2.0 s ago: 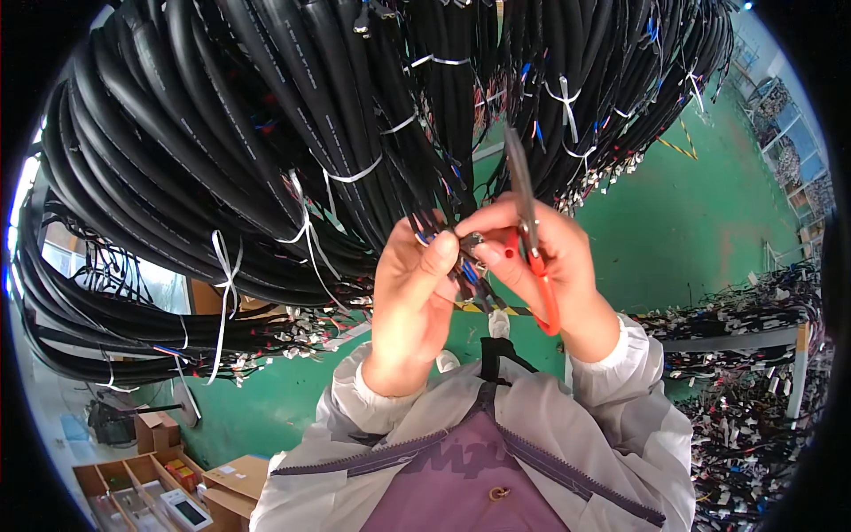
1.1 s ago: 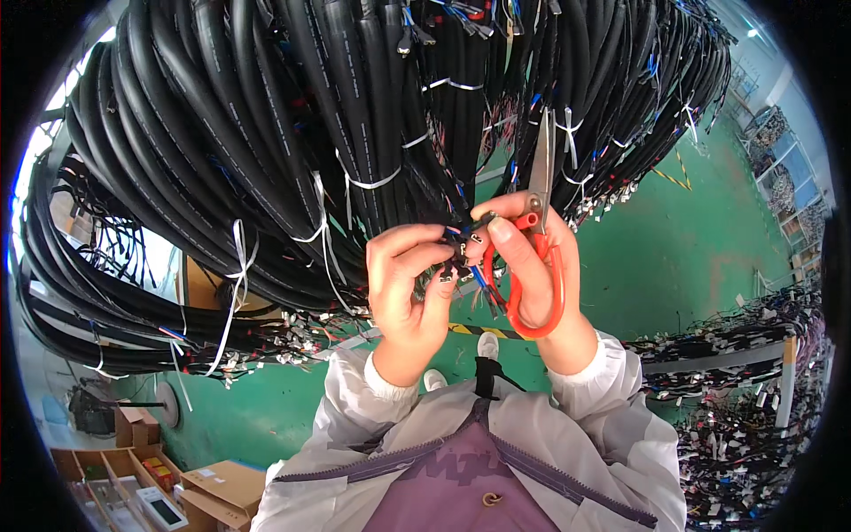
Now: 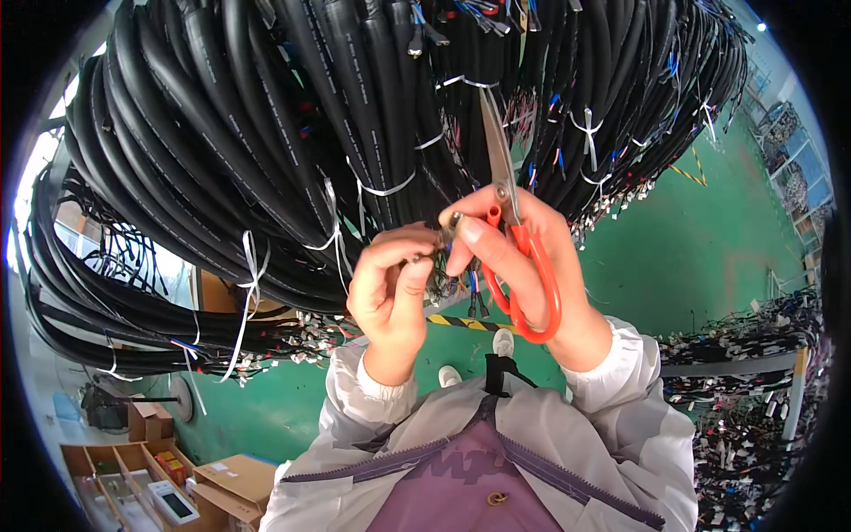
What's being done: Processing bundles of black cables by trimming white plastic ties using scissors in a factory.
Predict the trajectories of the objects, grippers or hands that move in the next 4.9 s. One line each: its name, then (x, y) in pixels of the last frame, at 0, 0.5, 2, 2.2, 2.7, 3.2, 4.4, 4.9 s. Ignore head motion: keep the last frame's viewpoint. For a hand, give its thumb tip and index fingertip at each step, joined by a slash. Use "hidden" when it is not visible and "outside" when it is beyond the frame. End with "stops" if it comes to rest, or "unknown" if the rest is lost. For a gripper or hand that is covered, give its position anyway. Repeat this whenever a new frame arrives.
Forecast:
red-handled scissors: (511, 219) (541, 283) (489, 287) (487, 287) (489, 289) (533, 262) (519, 285) (522, 287)
left hand: (425, 259)/(420, 246) (431, 270)/(422, 254) (442, 285)/(425, 264) (438, 286)/(422, 267) (440, 284)/(426, 266) (440, 275)/(454, 281) (448, 285)/(453, 284) (446, 285)/(454, 282)
right hand: (470, 225)/(451, 223) (507, 280)/(503, 219) (478, 314)/(482, 235) (478, 313)/(485, 237) (481, 316)/(489, 252) (534, 267)/(511, 224) (539, 275)/(512, 240) (538, 281)/(515, 241)

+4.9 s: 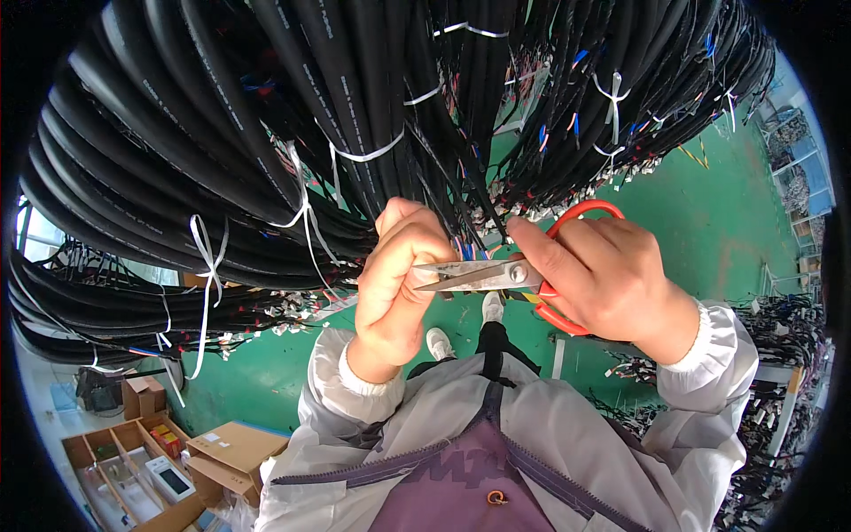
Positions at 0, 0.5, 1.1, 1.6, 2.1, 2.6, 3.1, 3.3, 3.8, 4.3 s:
red-handled scissors: (528, 275) (532, 276) (531, 279) (564, 270) (459, 266) (431, 213) (446, 177) (444, 164) (397, 154) (357, 150)
tied bundle of thick black cables: (356, 113) (355, 110) (352, 110) (356, 95) (410, 78) (443, 53) (421, 42) (419, 43) (425, 53) (430, 54)
black cable bundle with red bands and blue wire ends: hidden hidden hidden hidden hidden (310, 109) (301, 96) (302, 91) (297, 87) (284, 70)
left hand: (439, 276)/(448, 266) (445, 274)/(446, 266) (444, 266)/(445, 259) (411, 274)/(414, 247) (413, 218)/(391, 182) (371, 273)/(356, 259) (229, 162)/(230, 146) (187, 158)/(211, 121) (241, 91)/(227, 98) (249, 112)/(222, 103)
right hand: (546, 268)/(524, 222) (545, 266)/(534, 226) (546, 270)/(549, 251) (520, 242)/(536, 222) (451, 256)/(434, 238) (445, 195)/(439, 185) (458, 172)/(449, 150) (450, 163)/(444, 142) (371, 150)/(362, 127) (319, 141)/(317, 113)

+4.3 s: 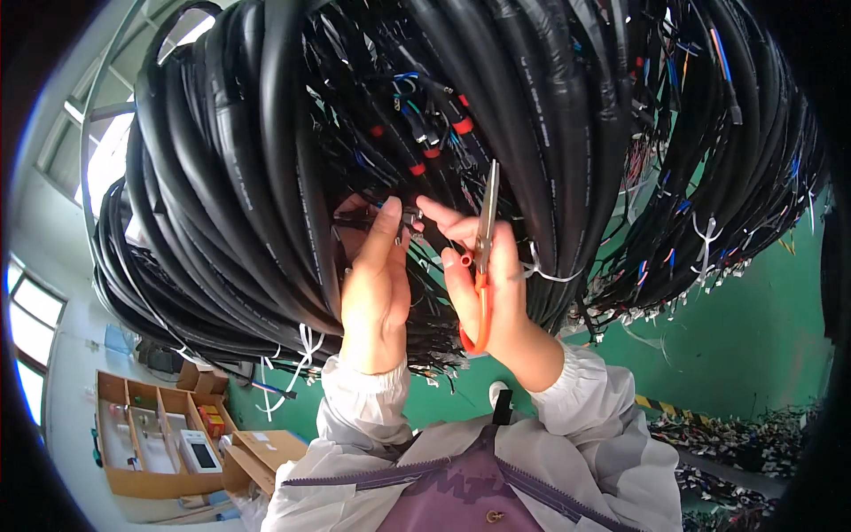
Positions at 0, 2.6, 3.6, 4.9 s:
red-handled scissors: (481, 271) (461, 303) (446, 317) (430, 330)
left hand: (387, 209)/(362, 192) (390, 285)/(374, 250) (385, 278)/(373, 217) (294, 272)/(374, 226)
right hand: (449, 254)/(451, 232) (455, 301)/(451, 259) (445, 307)/(443, 279) (421, 340)/(416, 301)

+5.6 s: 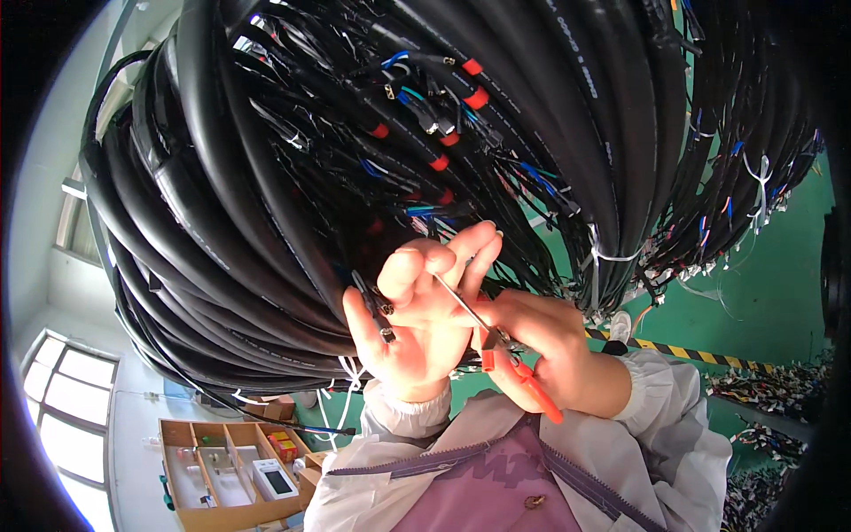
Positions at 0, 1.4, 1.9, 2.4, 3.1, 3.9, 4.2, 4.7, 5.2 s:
red-handled scissors: (495, 343) (467, 250) (468, 273) (518, 268) (592, 229) (596, 263) (594, 290) (624, 288) (628, 293)
tied bundle of thick black cables: (606, 160) (606, 160) (606, 160) (634, 110) (682, 54) (664, 70) (644, 79) (623, 88) (650, 95)
black cable bundle with red bands and blue wire ends: (441, 184) (435, 175) (441, 173) (480, 156) (511, 146) (502, 158) (495, 161) (493, 172) (491, 172)
left hand: (328, 303)/(392, 254) (393, 280)/(347, 229) (391, 222)/(353, 186) (408, 221)/(366, 181) (384, 196)/(384, 145) (353, 263)/(401, 187) (349, 261)/(398, 186) (346, 258)/(394, 191) (343, 257)/(380, 190)
right hand: (485, 352)/(467, 311) (449, 232)/(452, 205) (455, 274)/(448, 240) (507, 264)/(492, 242) (585, 220)/(581, 205) (585, 248)/(586, 232) (585, 275)/(586, 255) (610, 275)/(620, 269) (588, 293)/(582, 262)

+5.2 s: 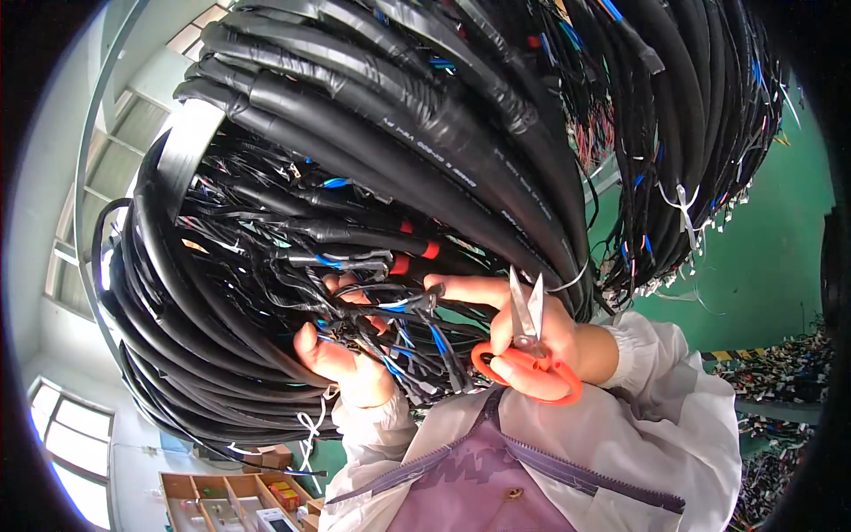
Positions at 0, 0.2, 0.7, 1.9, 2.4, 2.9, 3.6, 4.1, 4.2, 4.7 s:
red-handled scissors: (527, 348) (519, 357) (522, 323) (506, 310) (494, 329) (462, 344) (476, 351) (450, 351) stops
tied bundle of thick black cables: (499, 186) (497, 193) (498, 170) (535, 190) stops
black cable bundle with red bands and blue wire ends: (399, 259) (395, 262) (402, 262) (391, 260) (389, 254) (385, 245) (378, 261) (386, 257) stops
left hand: (296, 335)/(319, 279) (297, 331)/(320, 277) (299, 332)/(326, 272) (312, 311)/(337, 262) (418, 343)/(338, 307) (419, 326)/(409, 297) (392, 339)/(394, 317) (395, 346)/(388, 332) (394, 347)/(387, 333) (389, 352)/(385, 328)
right hand: (491, 352)/(477, 330) (482, 362)/(452, 304) (473, 343)/(478, 314) (457, 296)/(462, 278) (449, 302)/(453, 304) (420, 332)/(424, 316) (474, 354)/(447, 316) (459, 347)/(442, 314) (457, 353)/(443, 315) (464, 345)/(432, 314)

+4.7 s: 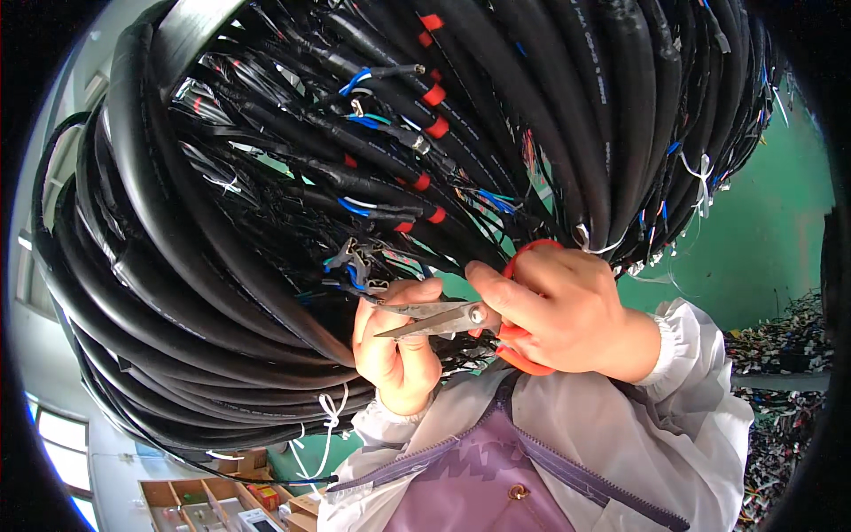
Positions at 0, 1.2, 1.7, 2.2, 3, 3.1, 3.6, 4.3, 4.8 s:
red-handled scissors: (488, 318) (493, 311) (536, 327) (539, 343) (484, 295) (486, 297) (500, 279) (476, 291) (518, 302)
black cable bundle with red bands and blue wire ends: (416, 209) (415, 209) (417, 210) (415, 212) (407, 211) (408, 211) (414, 207) (390, 207) (390, 211)
left hand: (423, 322)/(413, 294) (428, 313)/(422, 308) (437, 302)/(438, 277) (435, 315)/(436, 281) (402, 380)/(426, 277) (401, 379)/(427, 277) (426, 336)/(368, 268) (422, 289)/(324, 246) (440, 325)/(348, 231)
right hand: (500, 311)/(476, 273) (506, 308)/(474, 269) (500, 340)/(503, 303) (499, 352)/(485, 309) (434, 319)/(462, 278) (437, 312)/(463, 279) (440, 284)/(460, 241) (419, 288)/(425, 255) (469, 323)/(474, 268)

